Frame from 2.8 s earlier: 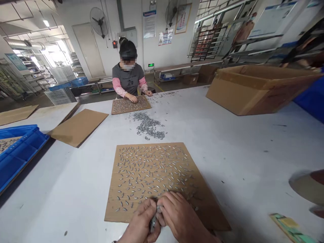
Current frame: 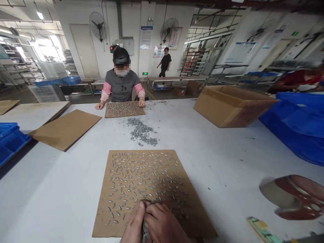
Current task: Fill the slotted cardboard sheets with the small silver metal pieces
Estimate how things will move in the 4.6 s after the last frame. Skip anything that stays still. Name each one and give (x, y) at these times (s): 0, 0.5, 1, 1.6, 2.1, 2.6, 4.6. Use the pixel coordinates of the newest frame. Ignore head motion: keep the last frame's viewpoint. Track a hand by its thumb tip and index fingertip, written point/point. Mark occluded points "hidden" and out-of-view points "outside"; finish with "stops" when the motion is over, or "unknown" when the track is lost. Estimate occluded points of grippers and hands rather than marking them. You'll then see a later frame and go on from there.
handful of small silver metal pieces: (145, 232) (151, 233) (156, 235) (179, 234) (175, 230) (169, 221) (169, 230)
left hand: (149, 224)/(143, 205) (155, 232)/(150, 205) (155, 204)/(164, 219) (191, 220)/(181, 220) (183, 210)/(175, 215) (179, 208)/(172, 208) (171, 200)/(174, 214)
right hand: (145, 220)/(142, 220) (152, 222)/(149, 219) (160, 223)/(156, 227) (198, 197)/(196, 201) (187, 184)/(186, 187) (186, 182)/(185, 185) (174, 217)/(175, 227)

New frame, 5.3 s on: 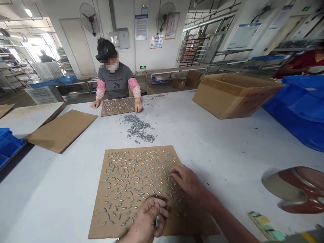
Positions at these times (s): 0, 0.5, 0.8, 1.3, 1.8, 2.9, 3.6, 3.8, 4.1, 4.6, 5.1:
handful of small silver metal pieces: (157, 221) (152, 219) hidden hidden hidden (164, 238) (164, 242) (162, 239) (161, 238) (161, 237) outside
left hand: (161, 201)/(162, 206) (156, 199)/(154, 207) (158, 199)/(156, 207) (163, 205)/(160, 208) (182, 223)/(175, 221) (170, 216)/(169, 222) (170, 215)/(171, 225) (167, 214)/(168, 224) (167, 214)/(168, 224) (167, 213)/(168, 222) (176, 219)/(177, 226)
right hand: (172, 175)/(171, 179) (172, 166)/(170, 168) (173, 168)/(173, 172) (172, 184)/(173, 189) (187, 210)/(185, 214) (186, 198)/(184, 204) (183, 207)/(182, 214) (184, 203)/(183, 211) (183, 204)/(182, 211) (183, 204)/(182, 210) (179, 242)/outside

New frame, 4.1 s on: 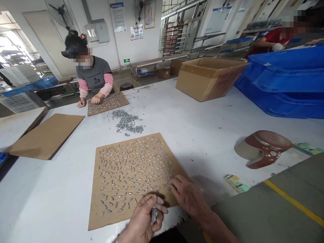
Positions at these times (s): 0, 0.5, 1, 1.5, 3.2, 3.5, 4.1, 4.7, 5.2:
handful of small silver metal pieces: (154, 215) (153, 214) (162, 222) (165, 224) hidden (153, 213) (149, 217) (162, 224) hidden
left hand: (157, 194)/(160, 202) (156, 192)/(159, 200) (164, 196)/(167, 202) (166, 192)/(172, 204) unknown
right hand: (172, 183)/(172, 189) (172, 183)/(172, 188) (168, 214)/(163, 216) (170, 209)/(167, 213) unknown

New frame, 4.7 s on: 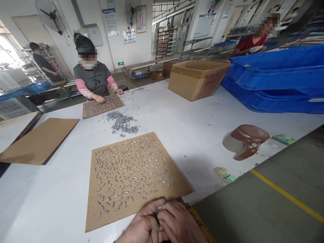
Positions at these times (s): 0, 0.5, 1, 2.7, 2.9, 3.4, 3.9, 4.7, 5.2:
handful of small silver metal pieces: (158, 219) hidden hidden (156, 214) (155, 214) (164, 211) hidden hidden hidden
left hand: (162, 235)/(168, 203) (159, 218)/(163, 201) (161, 208)/(161, 203) (161, 199)/(163, 203) (162, 200)/(163, 204) (158, 192)/(171, 197) (157, 197)/(165, 200) (146, 197)/(157, 204) unknown
right hand: (163, 219)/(162, 226) (162, 214)/(163, 217) (172, 164)/(170, 167) (175, 169)/(178, 174) (175, 169)/(179, 175) (167, 217)/(164, 222) (177, 178)/(175, 180) (174, 171)/(173, 175) (146, 141)/(146, 142)

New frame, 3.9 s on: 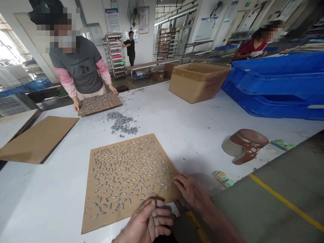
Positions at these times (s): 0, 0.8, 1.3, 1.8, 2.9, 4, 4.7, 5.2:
handful of small silver metal pieces: hidden hidden hidden hidden hidden (149, 242) (147, 238) (146, 235)
left hand: (155, 199)/(162, 203) (144, 199)/(154, 206) unknown
right hand: (176, 180)/(174, 183) (172, 173)/(171, 177) (145, 142)/(145, 143) (129, 131)/(128, 131) (147, 224)/(142, 223) (166, 210)/(166, 217) (169, 180)/(167, 183) (168, 172)/(168, 178)

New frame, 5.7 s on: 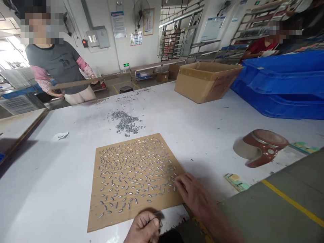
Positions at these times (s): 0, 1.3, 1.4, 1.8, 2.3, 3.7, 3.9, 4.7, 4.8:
left hand: (157, 217)/(156, 227) (157, 215)/(162, 220) (157, 215)/(164, 218) (155, 214)/(164, 221) (153, 215)/(159, 222) (155, 215)/(161, 217) (155, 216)/(162, 218) (158, 216)/(160, 224) (157, 214)/(159, 224)
right hand: (175, 183)/(174, 188) (172, 206)/(173, 210) (167, 222)/(166, 225) (164, 221)/(163, 230) (160, 182)/(162, 187) (163, 228)/(164, 232) (160, 233)/(163, 234) (163, 218)/(165, 228) (165, 207)/(166, 214)

